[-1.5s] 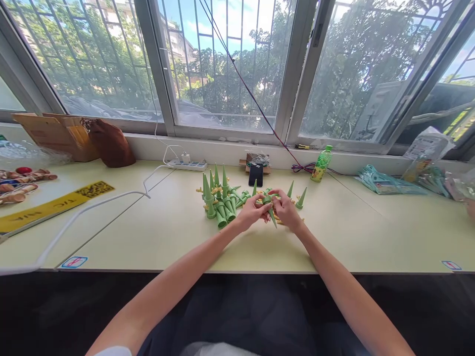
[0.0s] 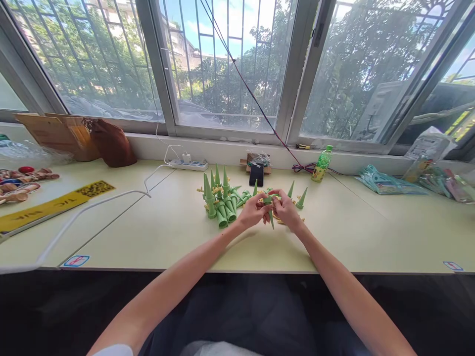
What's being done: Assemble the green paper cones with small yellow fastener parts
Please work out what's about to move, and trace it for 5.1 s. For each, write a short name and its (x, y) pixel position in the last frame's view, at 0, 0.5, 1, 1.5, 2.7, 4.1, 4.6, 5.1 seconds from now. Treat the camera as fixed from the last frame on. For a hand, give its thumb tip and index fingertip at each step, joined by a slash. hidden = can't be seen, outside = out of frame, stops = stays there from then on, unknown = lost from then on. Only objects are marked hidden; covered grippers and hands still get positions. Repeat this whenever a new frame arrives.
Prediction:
green paper cone: (271, 213) (271, 211) (271, 212) (266, 211) (260, 220) stops
left hand: (276, 205)/(270, 202) (273, 202)/(268, 199) (275, 202)/(269, 199) (272, 201)/(270, 202) (263, 210)/(264, 205) (268, 204)/(271, 206) stops
right hand: (271, 196)/(269, 196) (272, 197)/(268, 196) (272, 196)/(269, 195) (267, 198)/(268, 196) (274, 205)/(274, 206) (274, 208)/(273, 212) (270, 200)/(269, 205) (269, 200)/(269, 204)

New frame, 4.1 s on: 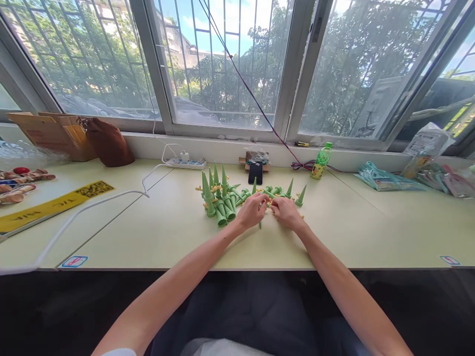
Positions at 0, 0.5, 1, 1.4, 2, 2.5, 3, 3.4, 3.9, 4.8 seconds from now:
right hand: (273, 206)/(272, 210) (269, 198)/(268, 203) stops

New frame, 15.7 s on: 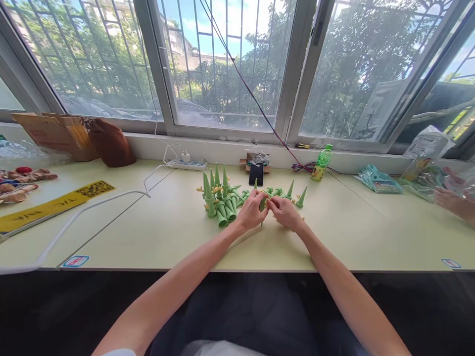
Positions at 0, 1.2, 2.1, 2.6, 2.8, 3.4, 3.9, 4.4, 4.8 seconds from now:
green paper cone: (262, 211) (265, 214) (265, 201) (263, 206) (266, 205) hidden hidden hidden hidden
left hand: (267, 207)/(270, 199) (264, 203)/(268, 200) (268, 202)/(266, 203) (266, 207)/(266, 209) (271, 206)/(268, 204) stops
right hand: (268, 201)/(272, 210) (270, 200)/(267, 203) (269, 195)/(271, 200) (265, 201)/(268, 206) (268, 198)/(271, 204) (295, 187)/(293, 189) (294, 191)/(292, 192) stops

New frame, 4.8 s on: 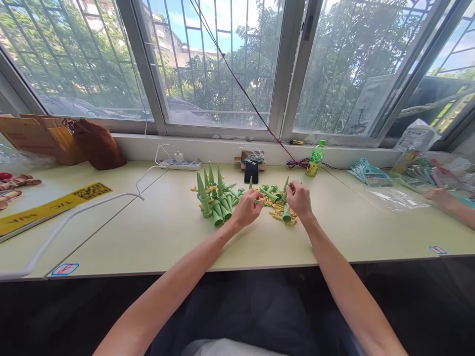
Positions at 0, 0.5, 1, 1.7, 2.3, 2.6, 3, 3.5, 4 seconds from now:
left hand: (264, 200)/(264, 201) (264, 201)/(264, 202) (264, 203)/(264, 203) (260, 203)/(259, 210) (257, 206)/(259, 211) (261, 206)/(261, 211) stops
right hand: (288, 188)/(288, 192) (291, 190)/(289, 192) (294, 181)/(291, 186) (263, 201)/(264, 207) (264, 197)/(268, 207) (294, 181)/(298, 182) (294, 190)/(296, 196) (296, 190)/(298, 195) (288, 204)/(293, 209)

